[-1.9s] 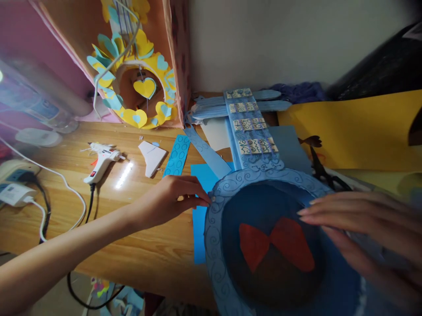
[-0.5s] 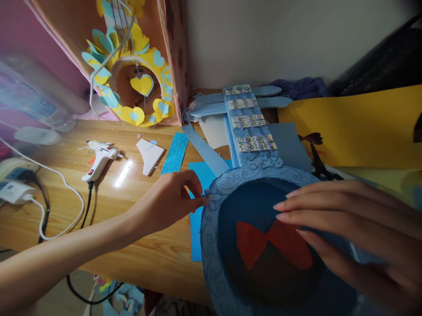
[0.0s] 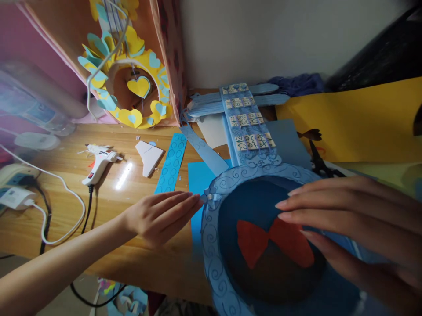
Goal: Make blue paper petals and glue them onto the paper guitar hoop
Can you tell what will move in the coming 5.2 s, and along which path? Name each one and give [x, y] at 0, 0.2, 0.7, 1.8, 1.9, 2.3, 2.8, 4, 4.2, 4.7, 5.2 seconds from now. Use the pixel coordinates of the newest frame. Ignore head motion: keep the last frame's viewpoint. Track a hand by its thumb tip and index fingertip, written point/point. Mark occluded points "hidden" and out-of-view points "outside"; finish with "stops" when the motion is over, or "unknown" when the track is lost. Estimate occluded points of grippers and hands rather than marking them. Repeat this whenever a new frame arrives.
blue paper guitar with round hoop: [268, 202] [268, 202] [268, 202] [268, 202] [268, 202] [268, 202] [268, 202] [264, 175] stops
left hand: [190, 212]/[198, 208] [192, 211]/[200, 208] [194, 210]/[201, 207] [200, 207]/[208, 205] [199, 208]/[205, 206] [198, 207]/[202, 205] [200, 206]/[204, 205] [206, 279]/[211, 259] [205, 280]/[210, 260] stops
right hand: [302, 234]/[281, 221] [300, 232]/[281, 221] [299, 240]/[281, 221] [306, 245]/[282, 223] [304, 243]/[281, 222] [303, 239]/[279, 221] [305, 240]/[279, 220] [221, 215]/[220, 214] [213, 207]/[215, 211] [211, 204]/[212, 209] [217, 210]/[210, 204]

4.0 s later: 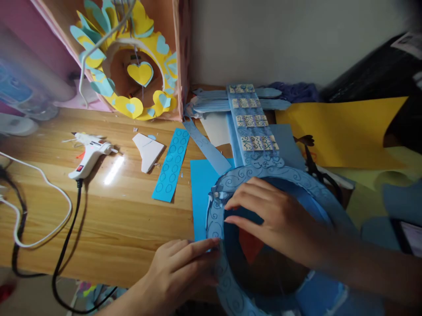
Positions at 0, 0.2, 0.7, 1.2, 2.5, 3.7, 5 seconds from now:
blue paper guitar with round hoop: [267, 176] [264, 174] [260, 174] stops
right hand: [231, 214]/[230, 213] [223, 206]/[225, 210] [220, 203]/[221, 208] [227, 209]/[218, 203] [233, 220]/[221, 203] [221, 205]/[217, 204] [224, 205]/[218, 205]

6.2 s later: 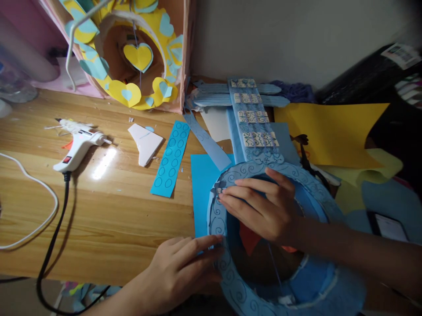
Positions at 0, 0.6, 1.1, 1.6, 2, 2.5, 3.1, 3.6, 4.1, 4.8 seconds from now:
blue paper guitar with round hoop: [263, 169] [263, 169] [266, 186] [268, 189] [268, 201] [268, 202] [268, 203] stops
right hand: [228, 202]/[222, 200] [228, 200]/[222, 200] [241, 192]/[237, 195] [240, 192]/[230, 192] [238, 188]/[230, 191] [231, 188]/[229, 190] [235, 190]/[226, 191] [243, 194]/[227, 192] [245, 195]/[227, 192] [245, 194]/[229, 197]

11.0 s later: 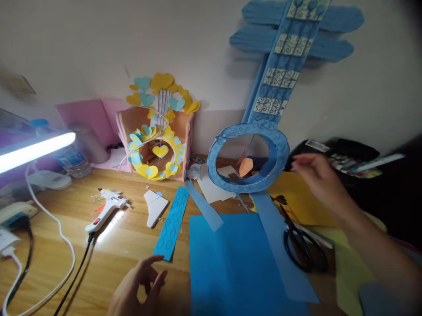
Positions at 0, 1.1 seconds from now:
black scissors: [297, 238] [347, 261]
right hand: [299, 165]/[297, 156] [325, 249]/[323, 260]

